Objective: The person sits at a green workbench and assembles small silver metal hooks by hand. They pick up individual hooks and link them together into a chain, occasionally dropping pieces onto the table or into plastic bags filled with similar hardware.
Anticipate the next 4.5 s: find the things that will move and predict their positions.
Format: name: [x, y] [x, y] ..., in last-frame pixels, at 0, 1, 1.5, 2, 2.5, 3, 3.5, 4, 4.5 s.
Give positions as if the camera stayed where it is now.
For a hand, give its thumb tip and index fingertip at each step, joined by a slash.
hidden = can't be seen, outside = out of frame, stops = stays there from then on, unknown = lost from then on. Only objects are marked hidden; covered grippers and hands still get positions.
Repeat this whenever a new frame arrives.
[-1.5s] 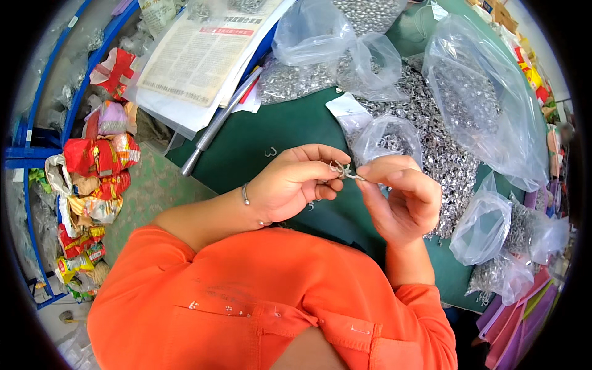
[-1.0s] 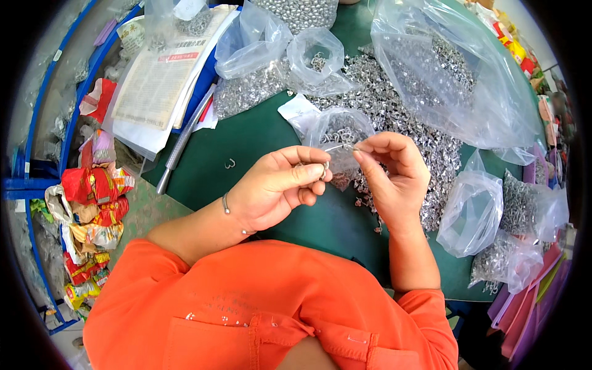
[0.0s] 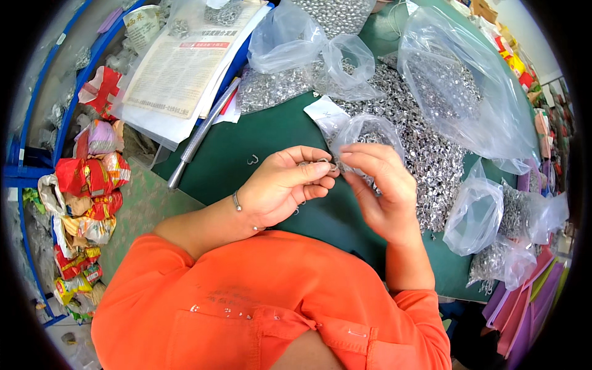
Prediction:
bunch of silver hooks: [326, 166] [307, 173] [309, 171] [310, 165] [312, 160] [316, 159] [309, 162] [300, 163] [312, 164]
left hand: [318, 162]/[327, 157] [310, 152]/[328, 150] [298, 136]/[330, 143] [315, 163]/[329, 157] [306, 154]/[312, 151] [311, 156]/[315, 155] [310, 157]/[313, 154] [318, 167]/[324, 159] [310, 155]/[321, 148]
right hand: [352, 173]/[349, 160] [373, 103]/[377, 99] [321, 168]/[313, 157] [332, 162]/[328, 151] [336, 168]/[343, 149] [332, 170]/[343, 147] [394, 142]/[396, 135] [337, 167]/[341, 159] [343, 167]/[359, 156]

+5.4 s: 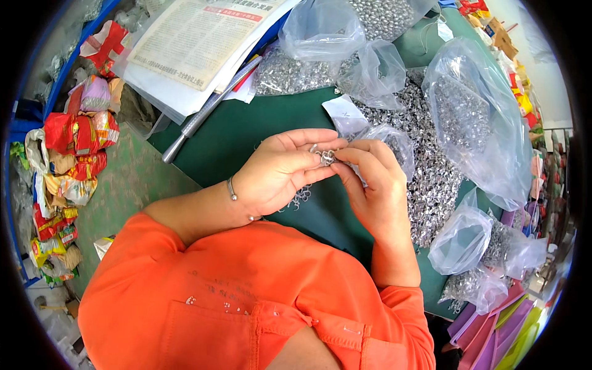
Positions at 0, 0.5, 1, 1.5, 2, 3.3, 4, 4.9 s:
bunch of silver hooks: [326, 156] [327, 155] [324, 159] [318, 148] [321, 157] [311, 166] [310, 164] [310, 159]
left hand: [318, 152]/[334, 135] [320, 155]/[341, 141] [322, 150]/[333, 153] [321, 149]/[331, 141] [328, 159]/[339, 149] [333, 174]/[341, 170] [331, 169]/[336, 167] [330, 167]/[335, 164]
right hand: [341, 168]/[342, 154] [349, 165]/[353, 159] [359, 162]/[368, 157] [358, 128]/[355, 112] [348, 159]/[351, 155] [358, 179]/[364, 168] [351, 179]/[354, 172] [354, 177]/[354, 168]

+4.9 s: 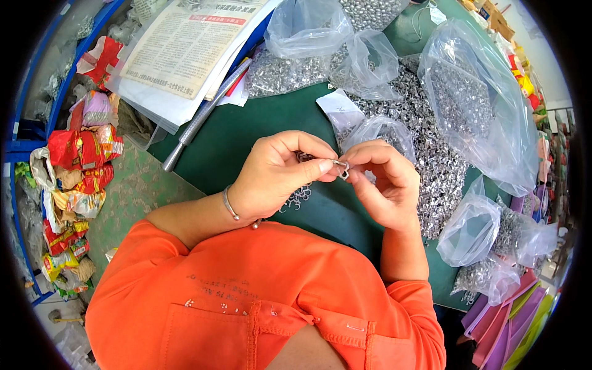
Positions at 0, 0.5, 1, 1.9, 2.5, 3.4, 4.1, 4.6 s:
bunch of silver hooks: [304, 157] [302, 156] [299, 156] [306, 155] [319, 162] [327, 151] [326, 156] [332, 161]
left hand: [325, 164]/[330, 160] [323, 164]/[328, 158] [323, 165]/[327, 160] [301, 133]/[319, 125] [307, 140]/[335, 130] [314, 143]/[330, 138] [319, 157]/[328, 145] [324, 163]/[333, 152]
right hand: [352, 173]/[350, 163] [347, 172]/[350, 161] [355, 159]/[357, 153] [390, 80]/[393, 75] [330, 163]/[330, 153] [345, 165]/[352, 159] [375, 161]/[383, 155] [342, 174]/[347, 162]

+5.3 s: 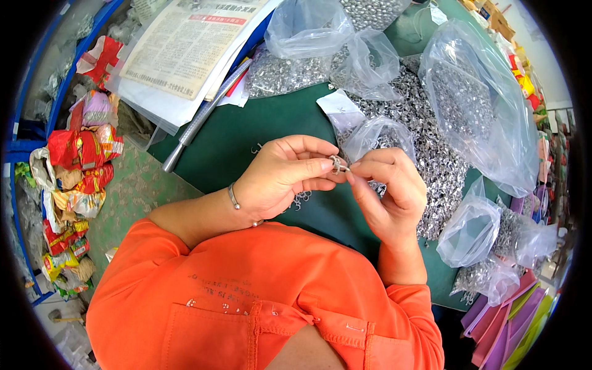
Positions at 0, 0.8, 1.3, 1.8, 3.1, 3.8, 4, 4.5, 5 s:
bunch of silver hooks: [337, 165] [327, 144] [332, 154] [341, 158] hidden hidden hidden hidden hidden
cluster of silver heart-shaped hooks: [299, 198] [299, 198] [299, 198] [299, 198] [299, 198] [289, 187] [288, 188] [283, 166] [250, 161]
left hand: [325, 159]/[336, 152] [316, 146]/[319, 139] [323, 159]/[323, 149] [327, 162]/[327, 154] [313, 158]/[319, 125] [276, 191]/[276, 156] [265, 173]/[266, 144] [281, 132]/[302, 147] [281, 167]/[277, 168]
right hand: [356, 172]/[359, 165] [338, 153]/[345, 135] [340, 163]/[353, 144] [350, 161]/[368, 148] [381, 105]/[380, 96] [299, 208]/[300, 169] [300, 200]/[301, 176] [295, 169]/[292, 152] [309, 167]/[308, 154]

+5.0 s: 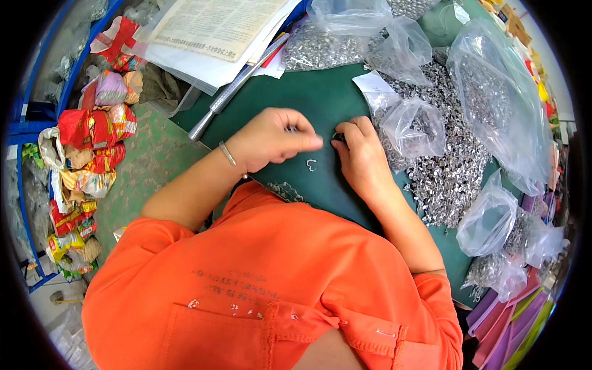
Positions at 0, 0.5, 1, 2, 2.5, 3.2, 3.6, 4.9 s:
cluster of silver heart-shaped hooks: [290, 129] [301, 152] [319, 151] [314, 141] [336, 149] [343, 156] [336, 152] [369, 117]
small silver hook: [311, 166] [324, 166] [346, 162] [340, 128] [363, 145] [376, 151] [368, 136] hidden
small silver hook: [338, 137] [339, 163] [355, 165] hidden hidden hidden hidden hidden
small silver hook: hidden hidden hidden [372, 160] [369, 163] [393, 167] hidden hidden
left hand: [316, 140]/[311, 142] [317, 168]/[312, 164] [338, 168]/[338, 165] [334, 131]/[331, 136] [353, 145]/[358, 141] [361, 149]/[367, 147] [353, 132]/[360, 136] [363, 117]/[376, 111]
right hand: [340, 143]/[341, 130] [346, 165]/[345, 157] [362, 169]/[369, 157] [392, 140]/[389, 130] [372, 168]/[377, 156] [391, 171]/[399, 160] [428, 78]/[433, 75] [400, 133]/[440, 123]

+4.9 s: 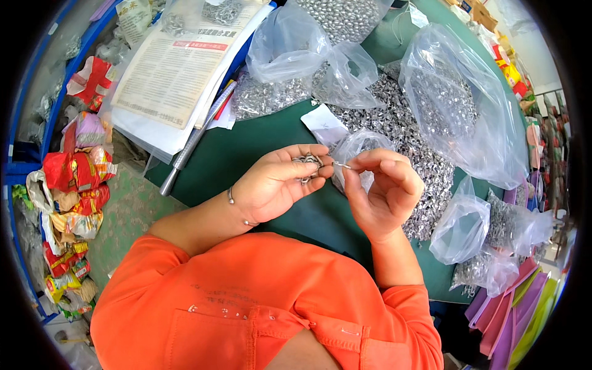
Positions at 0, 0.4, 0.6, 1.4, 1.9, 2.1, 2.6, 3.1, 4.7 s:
cluster of silver heart-shaped hooks: [309, 166] [304, 174] [310, 175] [316, 179] [315, 177] [312, 176] [312, 187] [295, 181] [311, 180]
small silver hook: [343, 166] [359, 177] hidden hidden hidden hidden hidden hidden hidden
small silver hook: hidden hidden hidden [338, 183] [345, 181] [347, 177] [349, 180] hidden hidden
left hand: [309, 160]/[324, 150] [316, 165]/[324, 160] [318, 167]/[328, 161] [324, 181]/[331, 172] [322, 183]/[329, 170] [321, 179]/[326, 170] [320, 172]/[324, 168] [307, 163]/[314, 160] [310, 159]/[323, 161]
right hand: [346, 173]/[380, 162] [357, 183]/[403, 173] [389, 162]/[394, 157] [345, 186]/[347, 179] [348, 185]/[349, 175] [348, 184]/[354, 171] [351, 185]/[363, 168] [369, 73]/[363, 68] [350, 172]/[351, 164]

